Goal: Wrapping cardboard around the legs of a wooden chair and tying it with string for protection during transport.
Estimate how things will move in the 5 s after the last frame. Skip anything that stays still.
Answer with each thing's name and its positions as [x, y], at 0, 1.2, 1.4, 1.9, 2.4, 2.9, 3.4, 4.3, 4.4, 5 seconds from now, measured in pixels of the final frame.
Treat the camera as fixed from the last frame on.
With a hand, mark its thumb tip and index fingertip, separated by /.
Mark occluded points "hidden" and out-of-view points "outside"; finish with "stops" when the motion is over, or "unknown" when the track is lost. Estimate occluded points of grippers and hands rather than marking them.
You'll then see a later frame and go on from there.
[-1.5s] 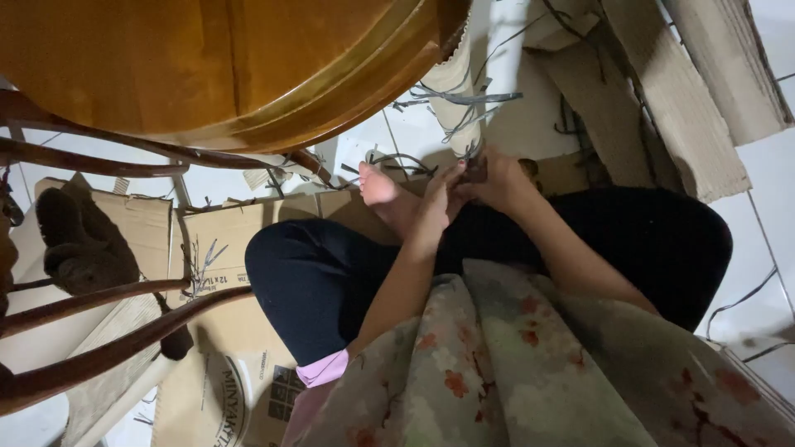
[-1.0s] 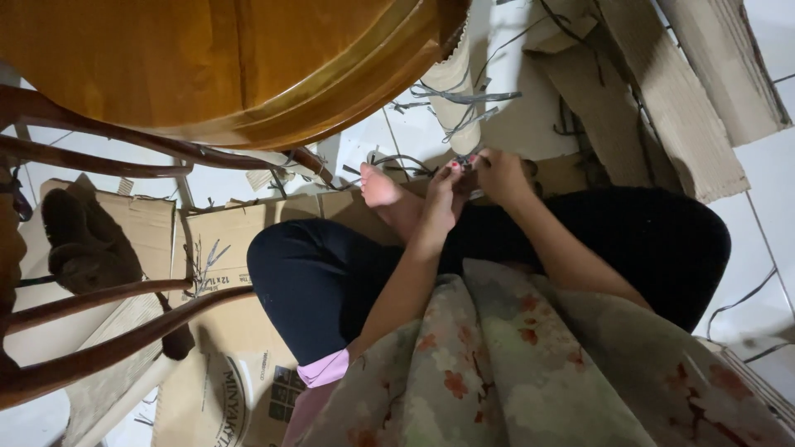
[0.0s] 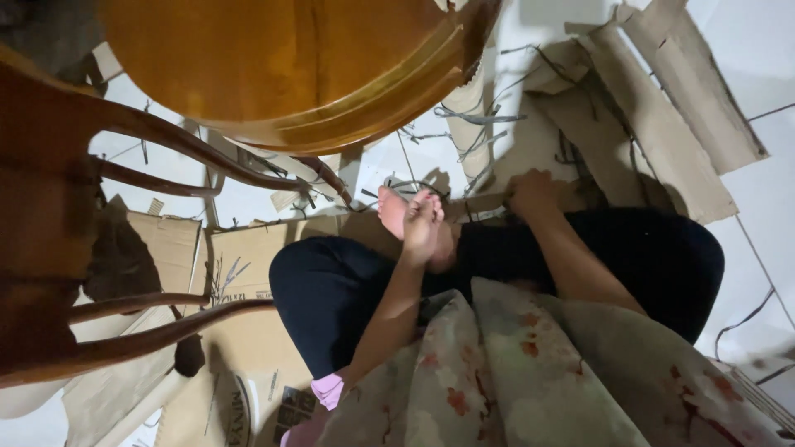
round wooden chair: [292, 56] [292, 56] [292, 56] [292, 56] outside outside outside outside outside outside
left hand: [429, 197]/[427, 190] [489, 227]/[488, 212] [489, 221]/[491, 215] [361, 196]/[296, 192] [399, 178]/[306, 171] [406, 138]/[305, 150] [420, 82]/[305, 89] [321, 87]/[198, 82] [304, 87]/[197, 88] [277, 102]/[209, 104]
right hand: [512, 195]/[510, 193] [474, 255]/[480, 265] [477, 254]/[486, 251] [477, 185]/[507, 151] [452, 170]/[455, 149] [449, 163]/[451, 144] [462, 160]/[477, 134] [367, 165]/[389, 137] [365, 161]/[384, 140] [345, 160]/[346, 134]

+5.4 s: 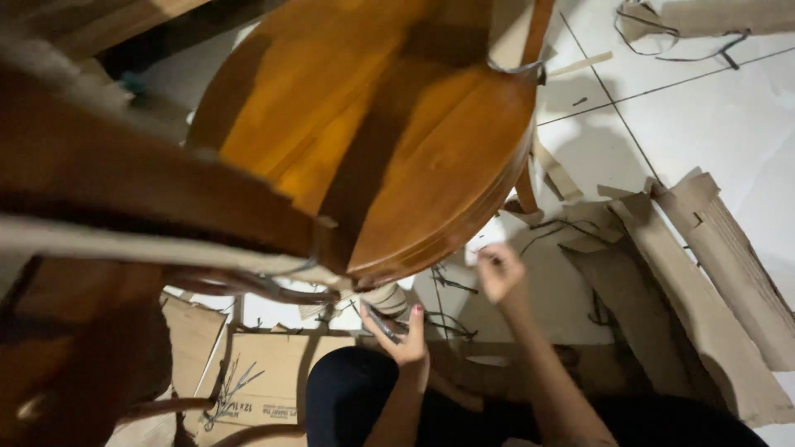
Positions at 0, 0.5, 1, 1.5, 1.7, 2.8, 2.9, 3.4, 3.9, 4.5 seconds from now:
round wooden chair: [366, 137] [367, 145] [428, 150] [436, 149] [423, 143] [415, 199] stops
long cardboard strip: [696, 304] [696, 304] [696, 304] [696, 304] [696, 304] [696, 304] [696, 304] [663, 301] [660, 258] [526, 352]
left hand: [415, 308]/[365, 300] [404, 296]/[380, 281] [402, 284]/[371, 268] [389, 246]/[362, 233] [377, 248]/[355, 232] [536, 368]/[542, 354] [535, 368]/[547, 359] [530, 367]/[545, 362] [540, 377]/[551, 375] [559, 380]/[515, 324]
right hand: [483, 258]/[480, 255] [496, 176]/[507, 165] [550, 239]/[576, 225] [536, 265]/[565, 257] [526, 271]/[558, 248] [645, 300]/[676, 297] [635, 337]/[649, 313] [598, 320]/[609, 315] [685, 310]/[696, 293] [555, 377]/[562, 351]

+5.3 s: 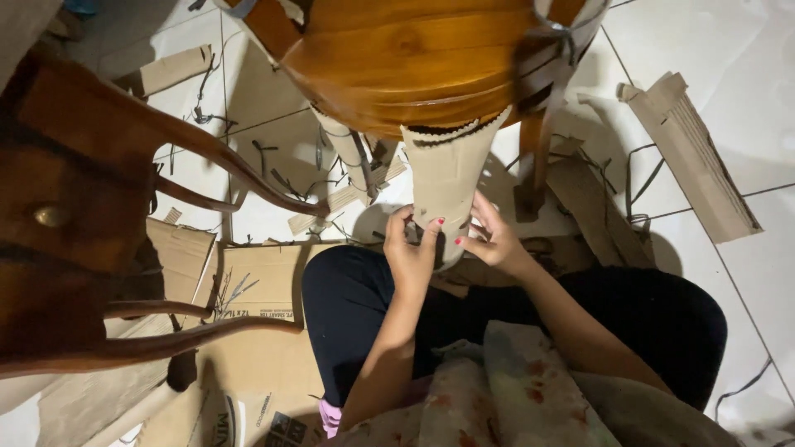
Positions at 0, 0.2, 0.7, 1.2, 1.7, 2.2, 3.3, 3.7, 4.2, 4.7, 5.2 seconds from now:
long cardboard strip: [445, 189] [427, 203] [363, 199] [391, 234] stops
short cardboard piece: [453, 127] [431, 135] [490, 211] [524, 173] [549, 141] [527, 152] [553, 171] [547, 173] [540, 135] [529, 145] [495, 173]
left hand: [440, 221]/[414, 208] [409, 221]/[407, 221] [348, 220]/[350, 205] [462, 241]/[442, 229] [489, 245]/[485, 225] [500, 226]/[489, 201] [528, 186]/[528, 171] [525, 176]/[525, 173] [520, 146]/[508, 148] [513, 162]/[503, 166] [486, 181]/[466, 195]
right hand: [454, 241]/[472, 186] [448, 250]/[456, 199] [466, 251]/[467, 226] [519, 206]/[515, 192] [537, 181]/[544, 170] [538, 180]/[535, 164] [554, 207]/[577, 166] [555, 167]/[584, 151] [552, 140]/[580, 116] [531, 161]/[538, 144] [492, 184]/[507, 180]

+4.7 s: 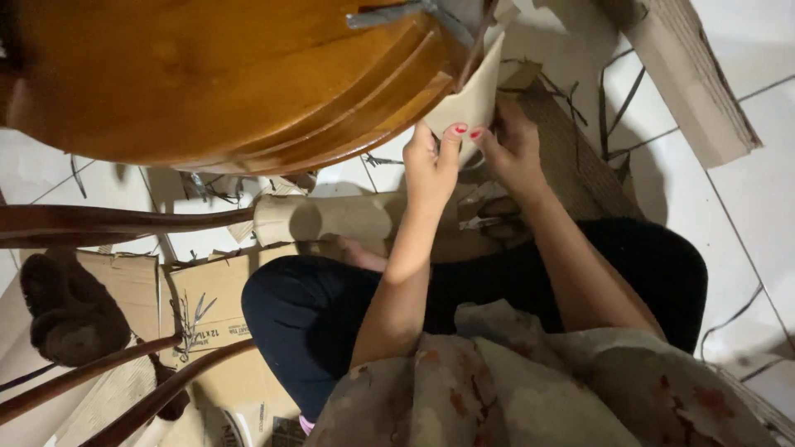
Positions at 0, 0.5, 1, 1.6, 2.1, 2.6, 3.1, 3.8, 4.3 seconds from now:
short cardboard piece: [470, 106] [430, 158] [419, 153] [440, 171] stops
gray plastic string: [606, 84] [606, 84] [606, 84] [606, 84] [606, 84] [592, 76] [595, 101] [399, 271] [393, 258]
left hand: [455, 130]/[445, 135] [420, 172]/[400, 192] [425, 184]/[383, 156] [533, 251]/[533, 229] [547, 221]/[549, 208] [547, 225]/[559, 222] [538, 234]/[544, 232] [366, 254]/[381, 226] [343, 258]/[352, 209]
right hand: [474, 129]/[480, 104] [430, 171]/[448, 161] [430, 177]/[442, 154] [565, 180]/[579, 153] [563, 111]/[620, 102] [597, 98]/[592, 99] [605, 131]/[595, 140] [424, 280]/[448, 276] [426, 248]/[424, 238]

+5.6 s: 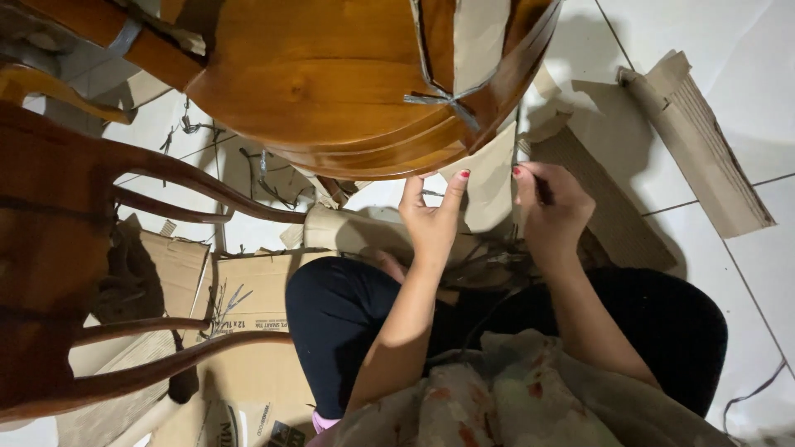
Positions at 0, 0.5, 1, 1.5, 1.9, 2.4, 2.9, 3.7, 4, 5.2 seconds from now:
short cardboard piece: [487, 180] [481, 176] [482, 172] [481, 173] [483, 171] [482, 160] [486, 161] [508, 174] [496, 157] [503, 167]
gray plastic string: [517, 168] [507, 158] [508, 172] [471, 177] [441, 186] [483, 183] [492, 180] [523, 140] [520, 145] [470, 175]
left hand: [464, 174]/[442, 171] [463, 175]/[442, 173] [463, 174]/[436, 168] [457, 170]/[446, 154] [451, 176]/[449, 168] [486, 207]/[485, 205] [496, 197]/[503, 190] [503, 187]/[515, 170] [504, 186]/[515, 161] [464, 175]/[474, 166]
right hand: [521, 168]/[523, 168] [513, 154]/[512, 138] [481, 181]/[492, 146] [459, 177]/[494, 165] [458, 180]/[493, 166] [472, 180]/[502, 175] [480, 180]/[494, 150] [560, 132]/[553, 135] [528, 189]/[526, 193] [495, 179]/[470, 180]

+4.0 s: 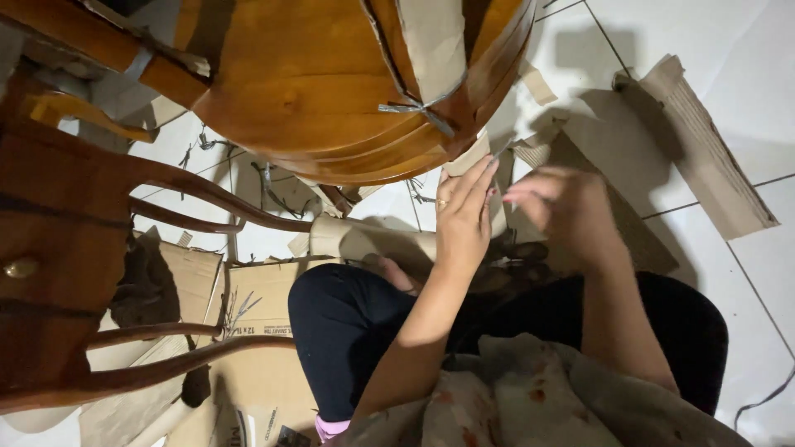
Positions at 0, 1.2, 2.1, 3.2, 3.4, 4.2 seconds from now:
gray plastic string: [503, 149] [455, 178] [459, 185] [439, 186] [455, 174] [464, 175]
left hand: [487, 188]/[496, 164] [447, 177]/[455, 169] [458, 190]/[459, 187] [426, 177]/[426, 189] [426, 174]/[427, 187] [459, 176]/[454, 180]
right hand: [509, 190]/[508, 194] [477, 181]/[454, 182] [468, 185]/[462, 190] [459, 201]/[453, 210] [486, 184]/[478, 190] [479, 174]/[479, 186]

